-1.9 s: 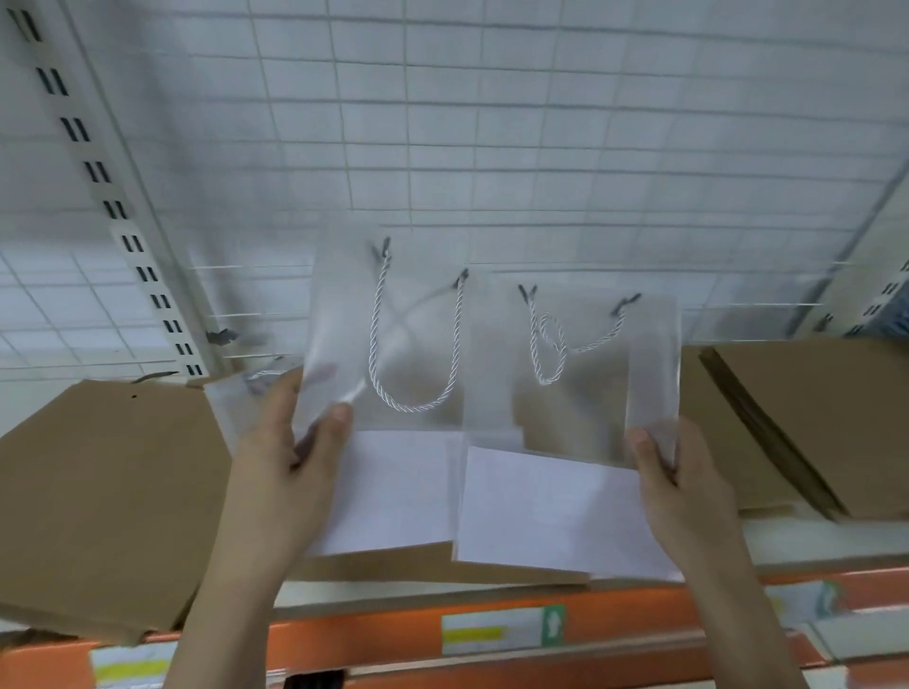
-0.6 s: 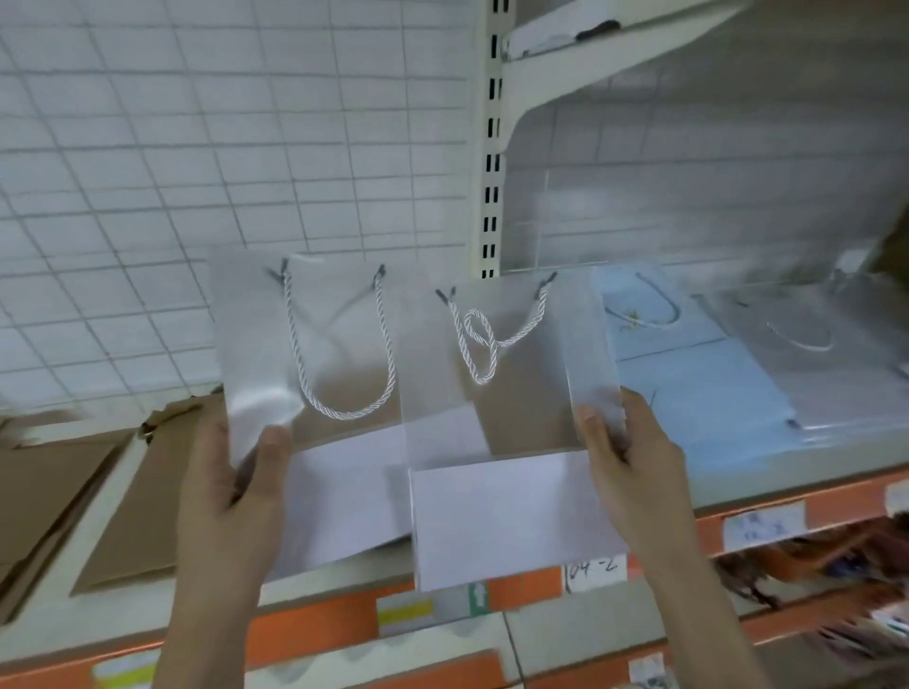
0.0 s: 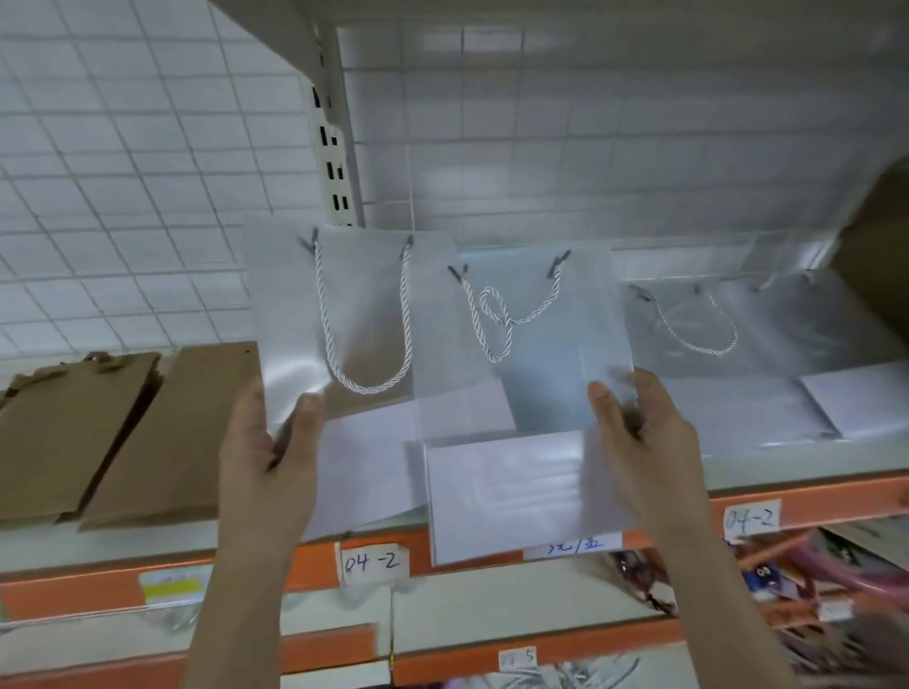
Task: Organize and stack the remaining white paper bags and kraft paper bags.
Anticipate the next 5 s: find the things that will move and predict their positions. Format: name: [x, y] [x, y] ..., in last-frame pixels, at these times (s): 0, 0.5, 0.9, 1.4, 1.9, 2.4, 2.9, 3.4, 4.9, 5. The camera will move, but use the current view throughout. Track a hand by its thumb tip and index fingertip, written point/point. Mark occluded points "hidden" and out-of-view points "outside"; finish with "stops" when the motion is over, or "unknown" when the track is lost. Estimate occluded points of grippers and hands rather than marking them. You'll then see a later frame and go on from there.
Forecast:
translucent white gift bag: [366, 376] [529, 331] [784, 335] [778, 334] [711, 355] [681, 357] stops
translucent white gift bag: [525, 401] [703, 369] [893, 360] [837, 347] [847, 352] [878, 345] hidden hidden hidden hidden
left hand: [312, 393]/[315, 373] [472, 350]/[478, 338] [716, 350]/[739, 328] [717, 343]/[716, 321] [671, 357]/[634, 348] [680, 354]/[663, 366] [226, 566]/[231, 562] outside outside outside
right hand: [598, 385]/[604, 367] [772, 356]/[775, 342] outside [878, 330]/[883, 333] [893, 350]/[903, 338] [792, 348]/[790, 337] [441, 442]/[438, 436] [16, 550]/[29, 538] outside outside

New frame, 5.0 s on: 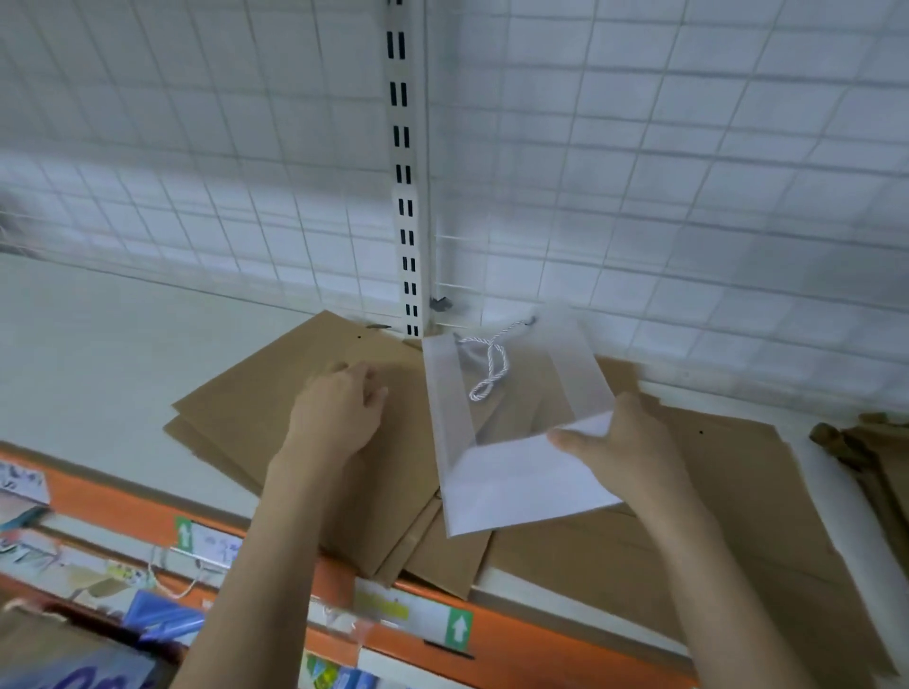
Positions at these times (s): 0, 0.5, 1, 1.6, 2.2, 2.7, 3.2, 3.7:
translucent white gift bag: [523, 420] [514, 423] [567, 447] [762, 436] outside outside outside outside
kraft paper bag without handles: [320, 433] [334, 427] [356, 442] [470, 424] [782, 506] outside outside outside
left hand: [379, 382]/[368, 367] [356, 369]/[280, 321] [335, 362]/[259, 352] [371, 355]/[313, 366] [617, 437]/[565, 460] outside outside outside
right hand: [551, 430]/[601, 420] [538, 433]/[584, 427] [602, 441]/[630, 432] [803, 446]/[841, 451] outside outside outside outside

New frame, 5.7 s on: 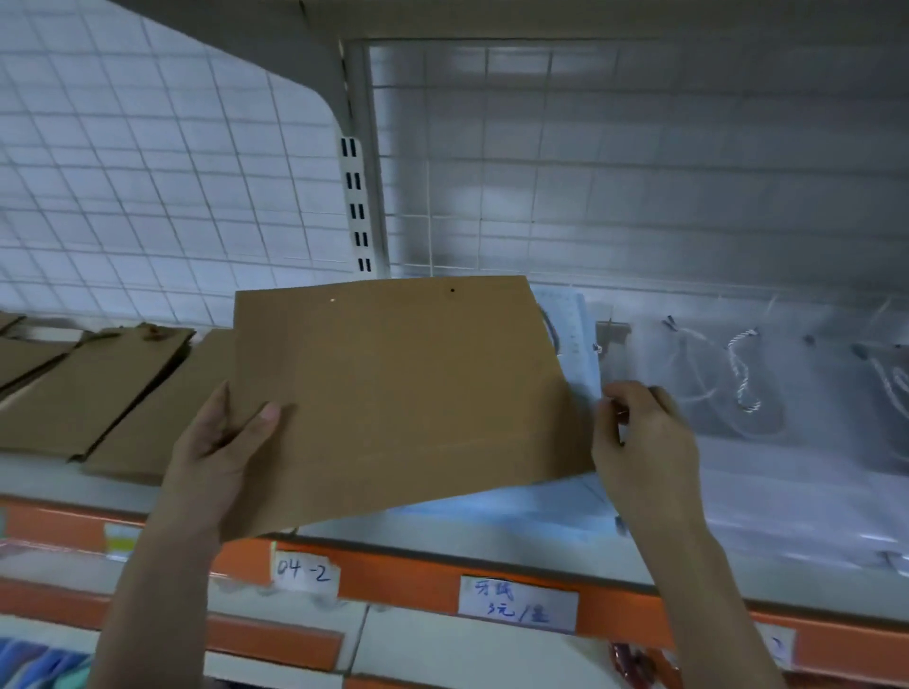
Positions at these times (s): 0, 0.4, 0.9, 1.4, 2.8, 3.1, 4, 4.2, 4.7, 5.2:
kraft paper bag without handles: [401, 398] [250, 399] [300, 412] [288, 412] stops
kraft paper bag with handles: outside outside outside outside outside outside outside outside outside [23, 413]
left hand: [280, 411]/[271, 380] [134, 382]/[146, 375] [188, 389]/[177, 376] [153, 393]/[145, 383] outside outside outside outside outside outside
right hand: [611, 408]/[603, 387] [418, 406]/[423, 395] [381, 410]/[414, 404] [334, 399]/[355, 393] outside outside outside outside outside outside

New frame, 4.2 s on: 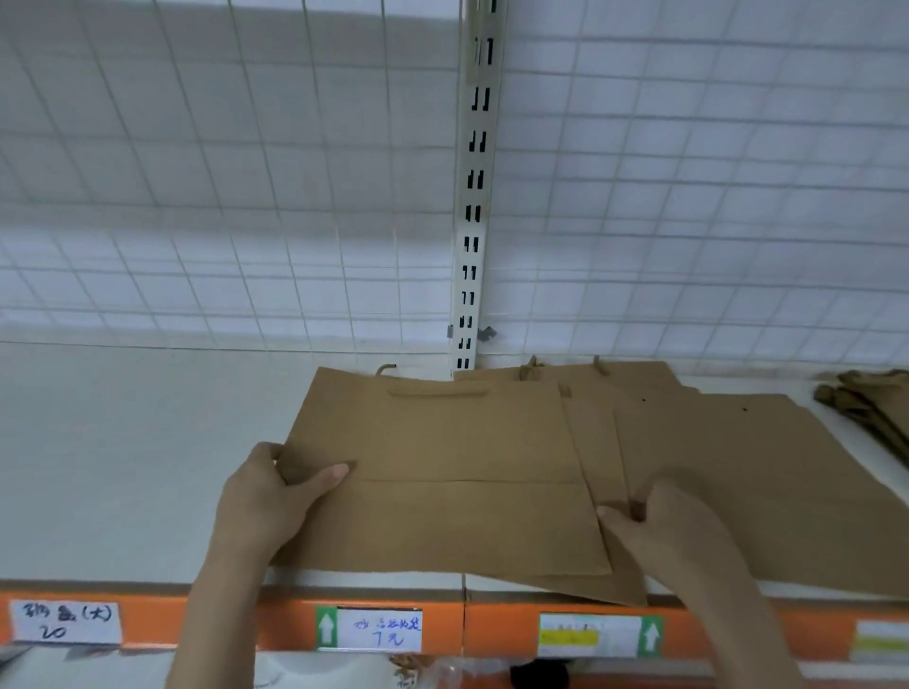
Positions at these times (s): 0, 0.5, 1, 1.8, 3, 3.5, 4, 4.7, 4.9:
kraft paper bag with handles: [440, 472] [517, 442] [756, 487] [893, 461] outside outside outside stops
kraft paper bag with handles: [599, 476] [702, 425] outside outside outside hidden hidden hidden hidden
kraft paper bag without handles: [753, 483] [753, 483] [753, 483] [753, 483] [753, 483] [753, 483] [753, 483] [753, 483] [716, 493]
left hand: [343, 462]/[291, 449] [414, 429]/[387, 437] [711, 473]/[671, 463] outside outside outside outside [650, 492]/[634, 487] [629, 503]/[617, 494]
right hand: [595, 503]/[631, 522] [739, 443]/[734, 439] outside outside outside outside outside [860, 485]/[892, 491] [835, 511]/[885, 507]

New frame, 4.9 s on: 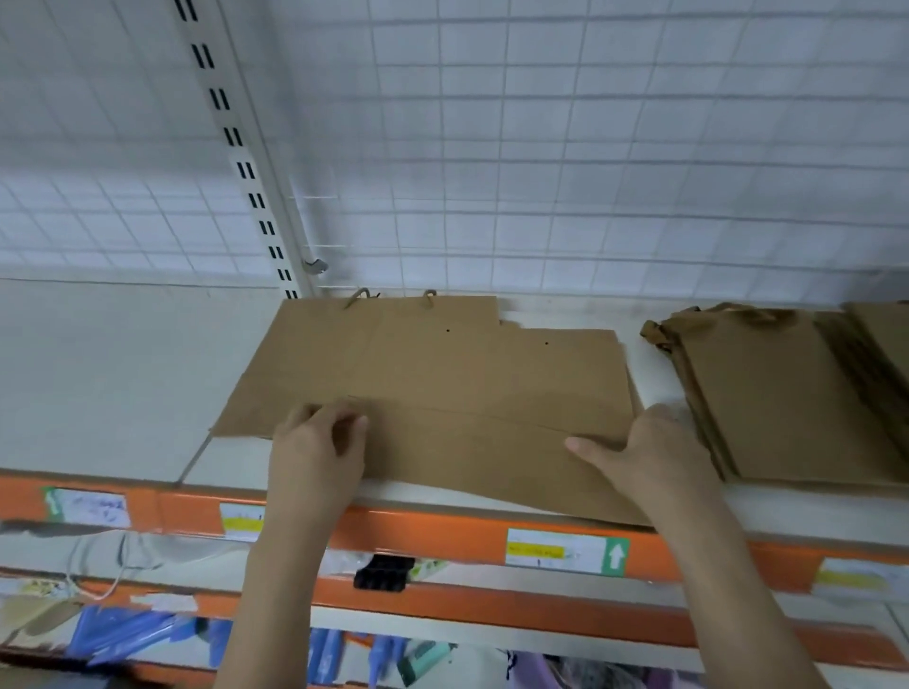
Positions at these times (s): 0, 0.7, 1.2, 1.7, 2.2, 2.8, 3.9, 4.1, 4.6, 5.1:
kraft paper bag without handles: [490, 419] [493, 404] [490, 398] [520, 368] [739, 392] [901, 445] outside [886, 412] [893, 376] [893, 376]
kraft paper bag with handles: [320, 355] [330, 360] [309, 347] [298, 359] [565, 355] [780, 391] hidden hidden hidden hidden
left hand: [356, 419]/[355, 411] [321, 367]/[263, 346] [310, 375]/[229, 353] [279, 384]/[274, 375] [606, 389]/[621, 367] [886, 409]/[900, 395] outside/[896, 369] outside/[883, 363] outside/[876, 434] [539, 470]/[530, 476]
right hand: [565, 435]/[635, 436] [605, 408]/[637, 389] [600, 398]/[636, 384] [658, 377]/[702, 362] outside outside outside outside outside [746, 438]/[736, 417]

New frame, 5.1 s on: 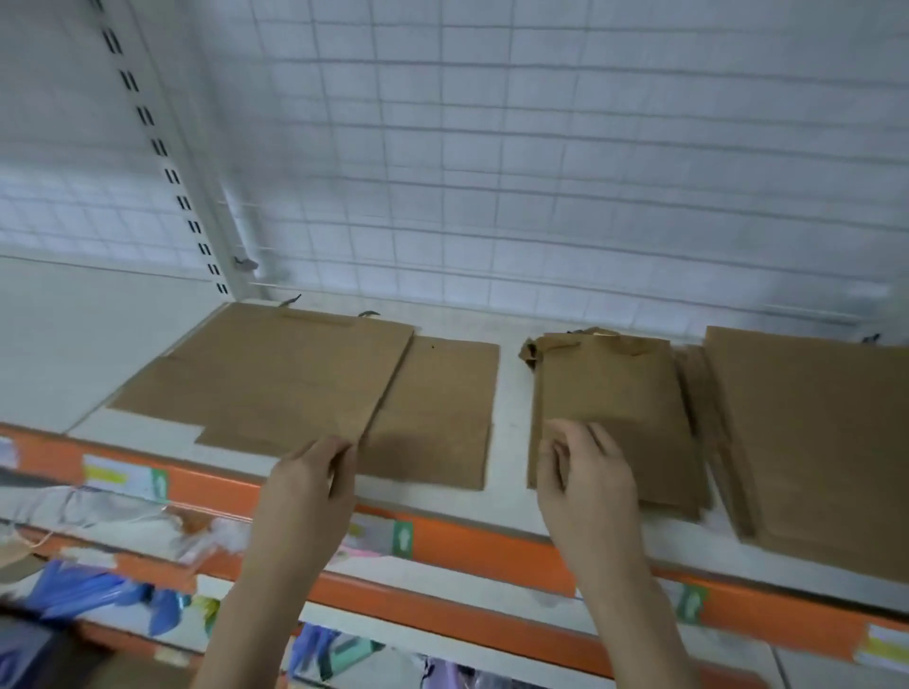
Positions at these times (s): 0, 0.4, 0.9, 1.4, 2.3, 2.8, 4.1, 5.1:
kraft paper bag with handles: [270, 372] [270, 372] [311, 379] [333, 387] [399, 344] [688, 387] [791, 447] [813, 416]
kraft paper bag without handles: [433, 412] [433, 412] [433, 412] [457, 408] [615, 338] outside outside hidden
left hand: [349, 454]/[352, 461] [264, 422]/[271, 427] [255, 374]/[172, 346] [209, 377]/[185, 385] [243, 359]/[251, 363] [620, 415]/[633, 419] [765, 442]/[730, 448] [846, 566]/[794, 401]
right hand: [547, 447]/[545, 428] [449, 427]/[448, 430] [446, 406]/[450, 404] [435, 422]/[499, 410] [638, 349]/[640, 313] outside outside outside

